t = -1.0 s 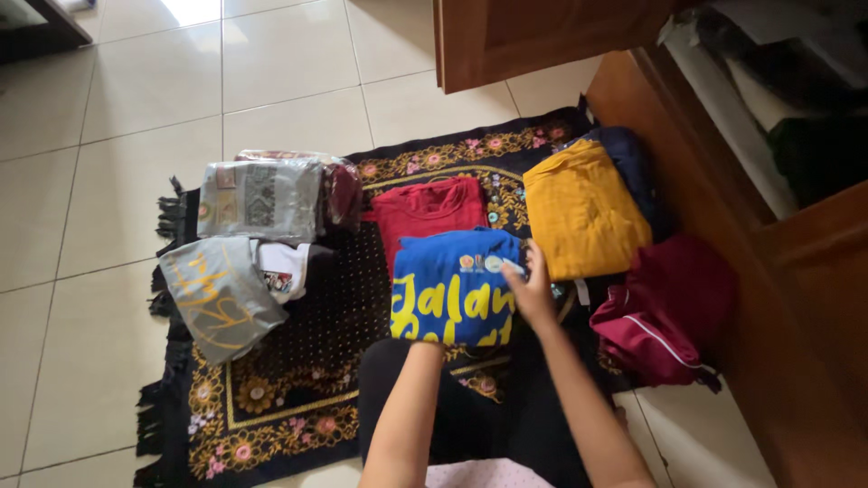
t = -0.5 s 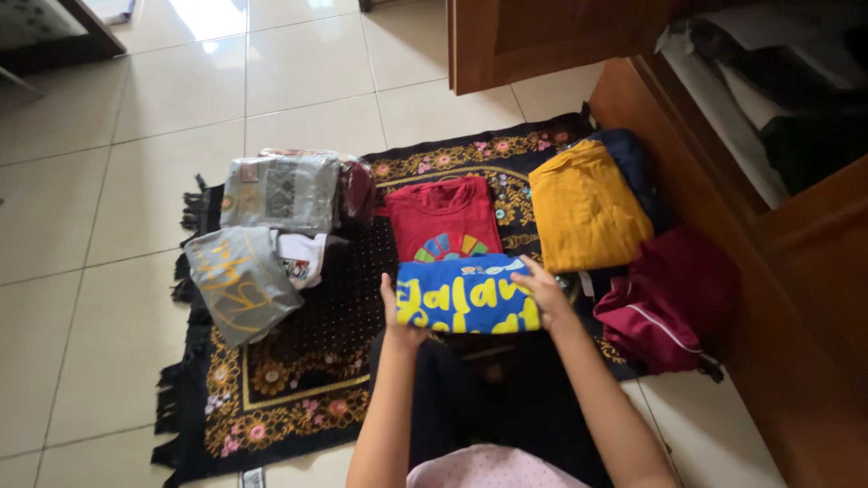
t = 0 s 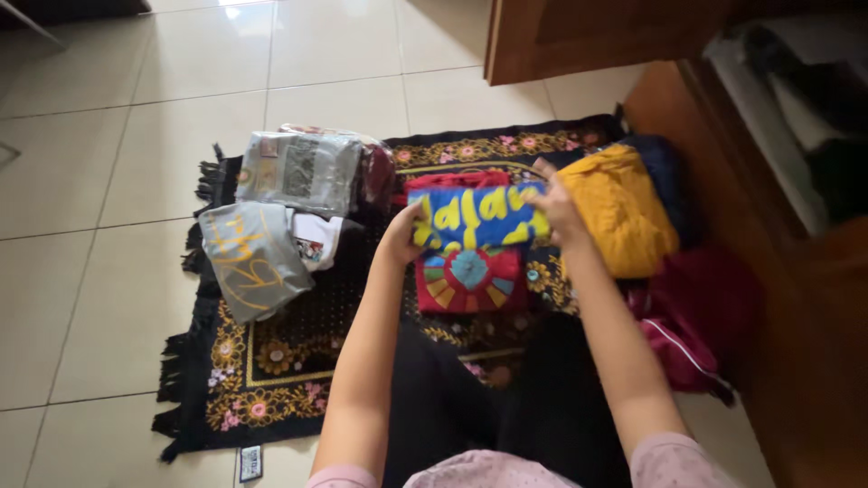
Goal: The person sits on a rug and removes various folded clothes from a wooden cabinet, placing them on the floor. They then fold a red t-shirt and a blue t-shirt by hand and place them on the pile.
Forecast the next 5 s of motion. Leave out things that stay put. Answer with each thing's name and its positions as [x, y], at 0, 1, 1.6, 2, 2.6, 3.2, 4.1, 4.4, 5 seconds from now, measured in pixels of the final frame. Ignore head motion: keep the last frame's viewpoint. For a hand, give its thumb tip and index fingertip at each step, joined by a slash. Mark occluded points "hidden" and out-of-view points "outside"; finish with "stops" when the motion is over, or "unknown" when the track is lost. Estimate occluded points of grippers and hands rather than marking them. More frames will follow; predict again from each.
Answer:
blue t-shirt with yellow lettering: [477, 218] [460, 227] [460, 222] [465, 236] [478, 239] [461, 175] [459, 234] stops
left hand: [423, 213]/[429, 209] [426, 270]/[420, 276] [402, 206]/[400, 202] [386, 198]/[375, 191] [405, 212]/[403, 200] [397, 139]/[398, 129] [420, 293]/[421, 293] [414, 289]/[409, 289] [421, 288]/[416, 289]
right hand: [525, 197]/[534, 163] [495, 267]/[510, 249] [530, 201]/[525, 194] [532, 201]/[534, 199] [543, 211]/[546, 203] [532, 159]/[536, 151] [507, 291]/[515, 274] [506, 277]/[507, 278] [501, 273]/[508, 274]

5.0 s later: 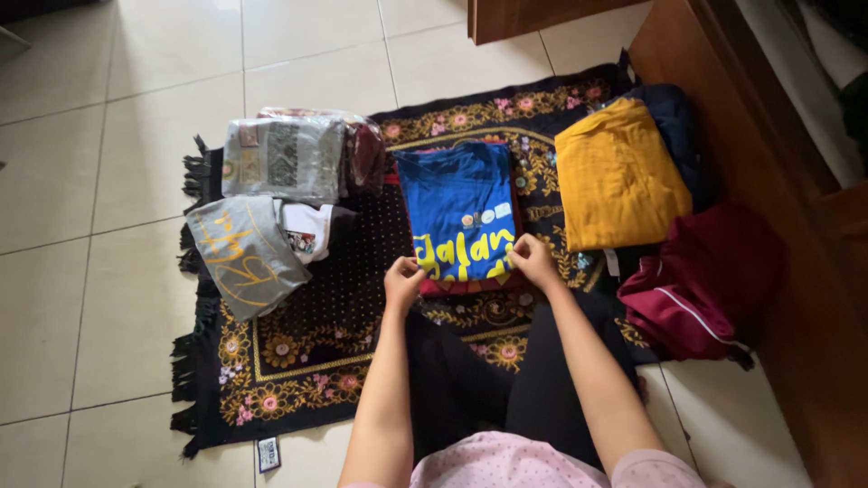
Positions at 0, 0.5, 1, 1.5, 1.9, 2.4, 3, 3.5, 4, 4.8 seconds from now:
left hand: [424, 271]/[419, 272] [432, 283]/[423, 270] [431, 289]/[421, 279] [427, 280]/[418, 276] [429, 276]/[422, 271] [430, 282]/[420, 276] [426, 272]/[416, 269] [453, 256]/[433, 231] [453, 252]/[433, 224] [459, 258]/[435, 229]
right hand: [506, 249]/[514, 250] [508, 262]/[510, 256] [513, 259]/[520, 248] [515, 252]/[517, 254] [514, 252]/[518, 250] [512, 264]/[526, 262] [520, 241]/[531, 249] [473, 243]/[483, 216] [455, 221]/[459, 195] [415, 206]/[403, 184]

